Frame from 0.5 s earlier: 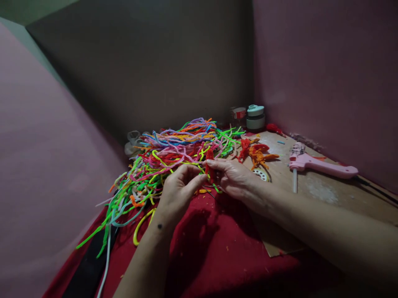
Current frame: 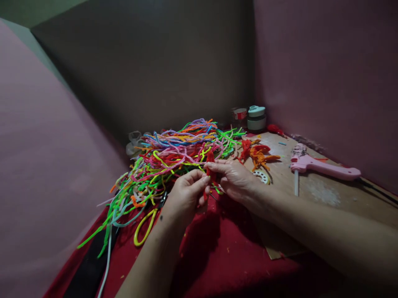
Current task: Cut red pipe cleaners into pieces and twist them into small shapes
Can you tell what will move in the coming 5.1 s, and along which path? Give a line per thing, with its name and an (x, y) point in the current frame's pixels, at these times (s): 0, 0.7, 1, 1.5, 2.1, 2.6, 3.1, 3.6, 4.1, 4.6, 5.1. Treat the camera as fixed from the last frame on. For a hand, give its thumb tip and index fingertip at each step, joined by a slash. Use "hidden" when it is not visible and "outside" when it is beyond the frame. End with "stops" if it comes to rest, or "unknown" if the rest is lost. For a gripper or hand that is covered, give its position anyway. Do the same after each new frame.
left hand: (217, 175)/(214, 182) (208, 173)/(209, 167) (215, 180)/(222, 176) (207, 177)/(211, 172) (205, 181)/(206, 185) (208, 185)/(211, 188) (207, 174)/(202, 165) (215, 180)/(209, 184) (209, 181)/(209, 174) (203, 187)/(211, 160) (199, 190)/(207, 180)
right hand: (211, 164)/(214, 165) (216, 159)/(220, 158) (215, 162)/(219, 161) (212, 171)/(218, 174) (213, 182)/(214, 181) (214, 181)/(216, 180) (213, 174)/(216, 175) (214, 180)/(214, 178) (207, 170)/(210, 171) (208, 173)/(208, 171) (211, 175)/(211, 173)

